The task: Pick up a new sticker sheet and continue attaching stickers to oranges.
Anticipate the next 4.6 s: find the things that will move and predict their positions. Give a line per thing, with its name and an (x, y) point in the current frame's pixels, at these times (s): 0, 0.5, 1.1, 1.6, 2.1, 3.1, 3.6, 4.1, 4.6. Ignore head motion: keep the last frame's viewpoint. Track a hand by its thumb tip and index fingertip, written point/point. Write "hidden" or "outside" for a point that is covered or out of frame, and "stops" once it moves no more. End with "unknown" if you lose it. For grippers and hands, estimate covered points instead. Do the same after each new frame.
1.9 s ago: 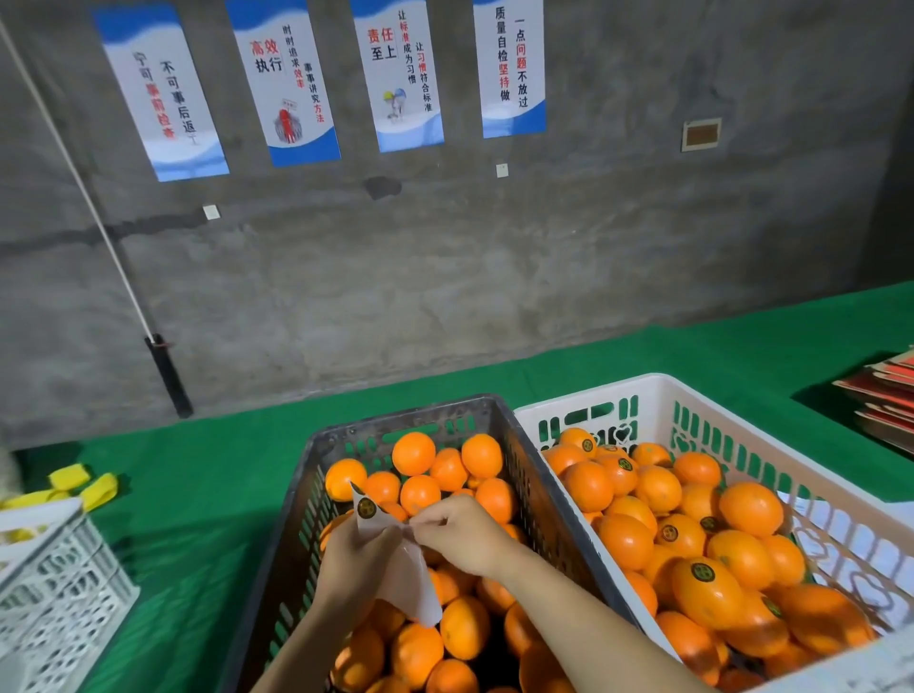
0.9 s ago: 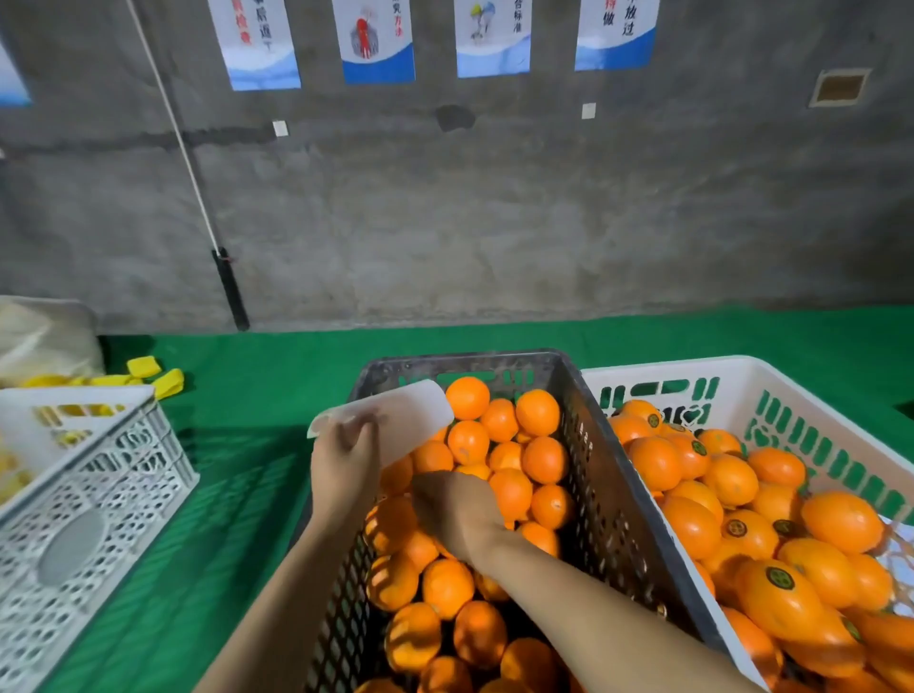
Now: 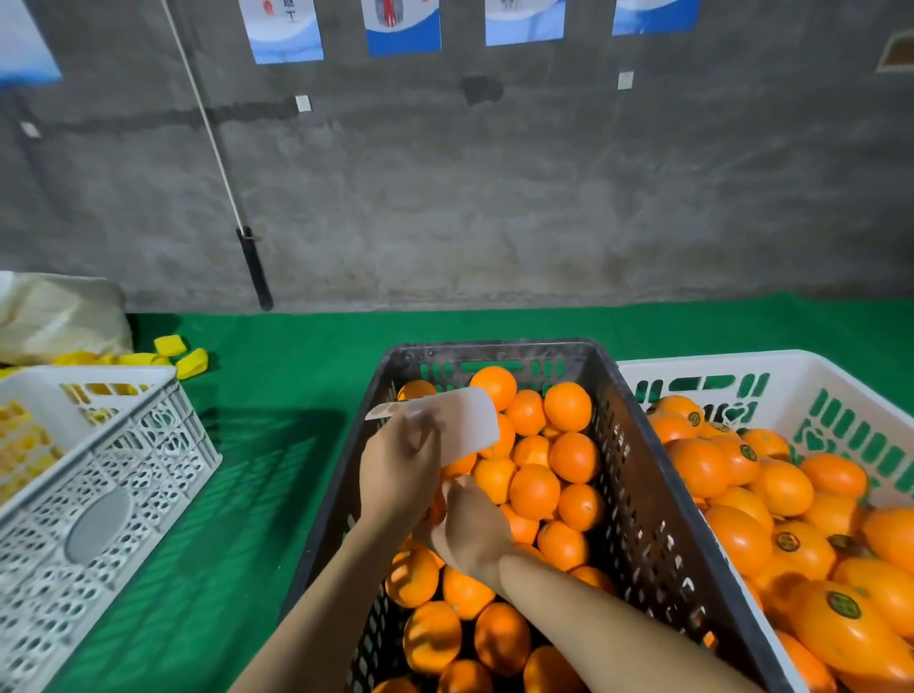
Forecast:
white sticker sheet: (448, 421) (447, 395) (465, 433) (487, 449) (486, 480) (483, 494) (430, 414) (440, 426) (438, 430)
orange: (446, 506) (465, 496) (632, 393) (839, 549) stops
small oval sticker: (445, 503) (466, 495) hidden hidden hidden hidden hidden hidden hidden
small oval sticker: hidden hidden hidden hidden hidden (484, 439) (472, 497) (442, 528) (442, 528)
left hand: (430, 414)/(432, 424) (444, 439)/(433, 455) (441, 420)/(444, 449) (461, 455)/(471, 440) (482, 445)/(485, 473) (475, 446)/(480, 470) (384, 398)/(398, 408) (396, 398)/(407, 413) (394, 403)/(407, 412)
right hand: (419, 510)/(435, 505) (434, 511)/(470, 490) (681, 382)/(630, 399) (589, 393)/(577, 412) (493, 440)/(495, 415) (494, 436)/(489, 440) (479, 502)/(477, 501) (445, 527)/(453, 530) (458, 504)/(449, 495)

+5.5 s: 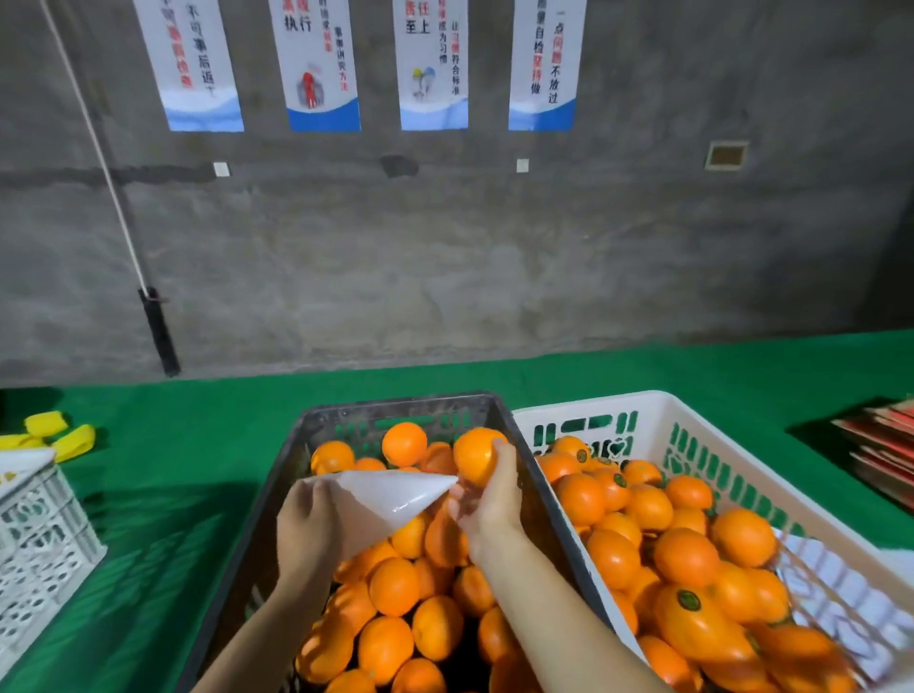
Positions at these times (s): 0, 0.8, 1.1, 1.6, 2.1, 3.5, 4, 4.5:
white sticker sheet: (383, 504) (393, 523) (391, 537) (392, 539) (394, 513) (365, 516) (394, 533) (401, 530)
orange: (480, 456) outside stops
small oval sticker: hidden hidden hidden hidden hidden (388, 557) (425, 686) (411, 672)
left hand: (320, 480)/(335, 480) (371, 506)/(379, 513) (374, 500)/(384, 507) (380, 509)/(399, 499) (379, 484)/(395, 496) (332, 481)/(347, 490) (364, 490)/(366, 511) (368, 491)/(347, 497)
right hand: (491, 440)/(470, 459) (403, 485)/(406, 477) (390, 494)/(398, 470) (394, 501)/(404, 501) (399, 496)/(400, 484) (406, 548)/(400, 561) (426, 671)/(431, 675) (421, 663)/(415, 673)

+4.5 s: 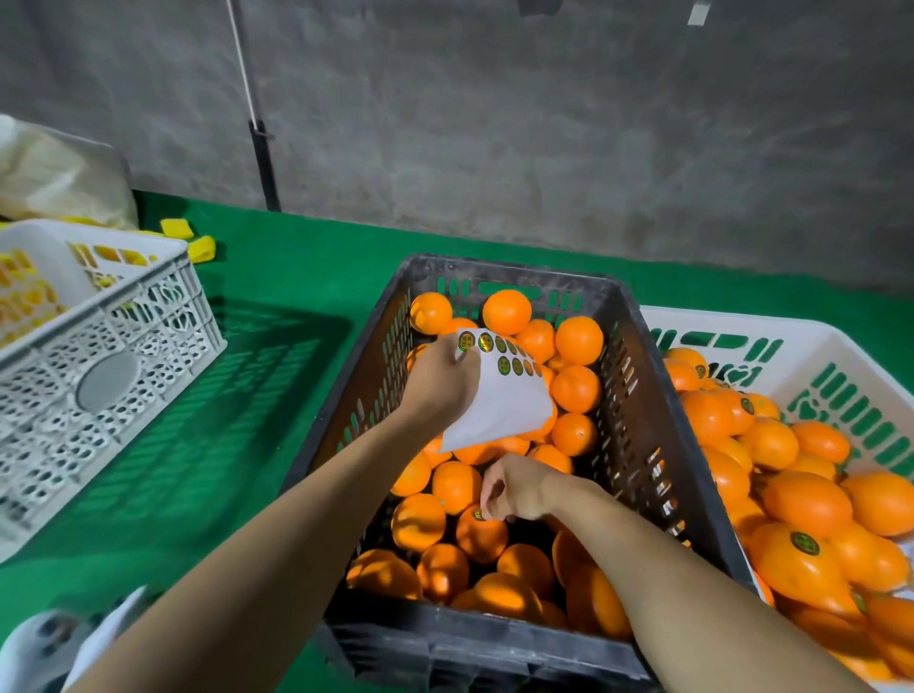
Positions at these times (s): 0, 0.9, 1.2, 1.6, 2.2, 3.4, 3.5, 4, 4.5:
white sticker sheet: (498, 390) (499, 394) (500, 397) (481, 348) (508, 348) (490, 416) (492, 416) (484, 434) (481, 357)
orange: (481, 533) (481, 533) (477, 531) (487, 481) (706, 311) (780, 444) stops
left hand: (475, 344)/(449, 346) (476, 349)/(471, 359) (478, 351)/(473, 372) (439, 310)/(446, 328) (476, 327)/(465, 359) (494, 357)/(502, 379) (492, 358)/(509, 374) (498, 339)/(502, 374) (424, 302)/(438, 308)
right hand: (491, 509)/(485, 515) (498, 505)/(476, 495) (476, 553)/(489, 493) (475, 502)/(502, 482) (757, 323)/(664, 312) (504, 351)/(502, 340) (505, 353)/(502, 344) (501, 359)/(498, 368) (546, 355)/(548, 372)

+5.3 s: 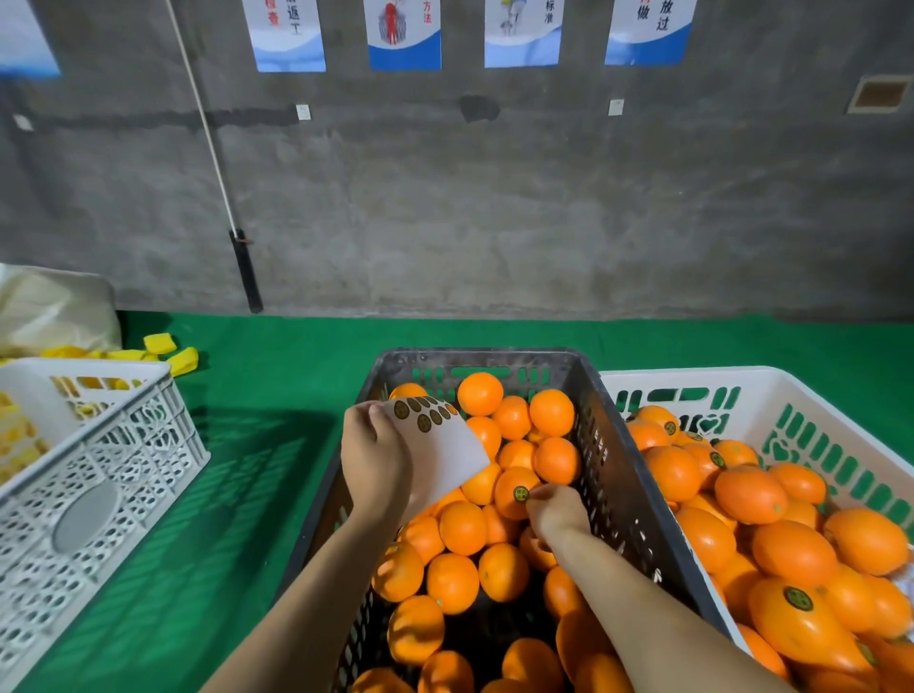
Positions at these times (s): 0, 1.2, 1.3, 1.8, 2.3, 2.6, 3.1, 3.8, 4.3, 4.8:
white sticker sheet: (434, 449) (445, 422) (436, 408) (464, 478) (480, 494) (466, 513) (461, 534) (462, 528) (455, 521) (466, 501)
orange: (517, 493) (539, 420) (559, 409) (698, 416) (749, 620) stops
small oval sticker: (521, 493) (538, 414) (567, 403) hidden hidden hidden (783, 656) (783, 656) (783, 656) hidden
small oval sticker: hidden hidden hidden hidden hidden hidden hidden (472, 458) (485, 451) (498, 445)
left hand: (370, 406)/(382, 407) (353, 418)/(363, 427) (354, 421)/(364, 432) (375, 437)/(382, 454) (444, 437)/(443, 463) (444, 443)/(449, 460) (448, 444)/(451, 466) (457, 434)/(468, 444) (469, 443)/(460, 482) (417, 426)/(421, 457)
right hand: (531, 499)/(525, 494) (505, 435)/(556, 416) (526, 419)/(578, 408) (703, 412)/(690, 420) (549, 416)/(559, 389) (476, 455)/(479, 427) (470, 458)/(464, 454) (475, 460)/(467, 435) (470, 466)/(463, 447) (508, 444)/(504, 454)

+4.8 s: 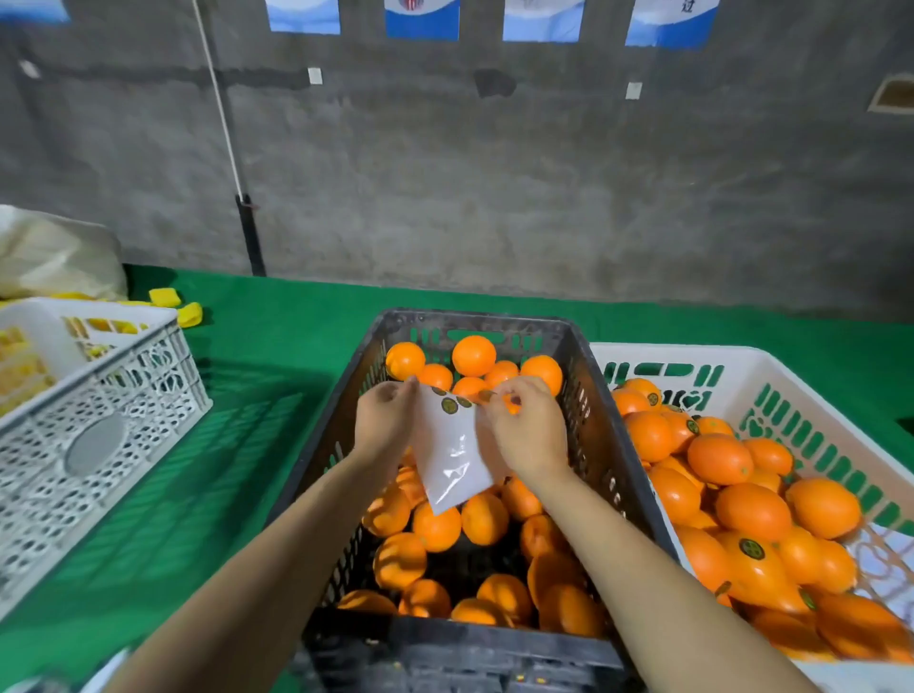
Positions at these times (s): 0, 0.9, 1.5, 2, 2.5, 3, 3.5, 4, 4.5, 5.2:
white sticker sheet: (453, 446) (469, 437) (470, 447) (471, 447) (426, 382) (445, 394) (462, 411) (465, 431) (466, 414) (454, 445)
orange: (544, 539) (544, 539) (544, 539) (541, 570) (501, 415) (677, 380) (712, 416) stops
small oval sticker: (486, 396) (551, 563) (549, 560) (532, 488) (513, 413) (692, 403) hidden hidden hidden hidden
left hand: (411, 375)/(414, 403) (442, 383)/(432, 411) (450, 390)/(442, 411) (452, 393)/(443, 413) (374, 366)/(386, 378) (398, 363)/(409, 385) (431, 374)/(441, 401) (454, 391)/(470, 393) (457, 406)/(474, 403) (465, 400)/(471, 424)
right hand: (496, 396)/(491, 404) (545, 555)/(543, 528) (533, 541)/(534, 516) (542, 549)/(548, 519) (469, 426)/(511, 402) (686, 369)/(681, 400) (482, 393)/(492, 372) (470, 401)/(479, 374) (469, 402)/(473, 378) (466, 406)/(470, 395)

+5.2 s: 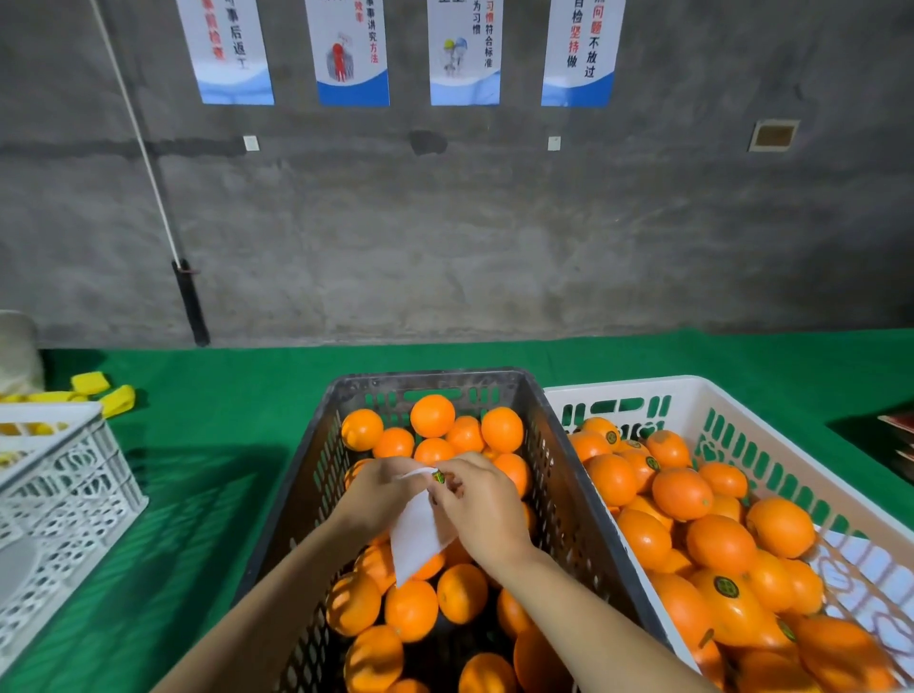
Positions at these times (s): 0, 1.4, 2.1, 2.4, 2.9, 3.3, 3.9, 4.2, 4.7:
white sticker sheet: (420, 522) (415, 481) (422, 488) (416, 474) (421, 438) (440, 455) (430, 462) (420, 487) (427, 483)
orange: outside outside outside (442, 602) (576, 415) (697, 545) stops
small oval sticker: (440, 477) outside outside hidden hidden hidden hidden hidden hidden
left hand: (426, 471)/(435, 496) (385, 454)/(378, 478) (387, 454)/(381, 480) (382, 450)/(390, 468) (390, 442)/(392, 450) (403, 465)/(410, 466) (412, 483)/(427, 469) (424, 467)/(422, 495) (424, 463)/(434, 478)
right hand: (428, 477)/(431, 463) (463, 691)/(462, 685) (474, 681)/(476, 628) (419, 591)/(460, 602) (587, 412)/(527, 424) (503, 424)/(504, 417) (436, 463)/(450, 468) (426, 475)/(438, 478) (429, 473)/(451, 486)

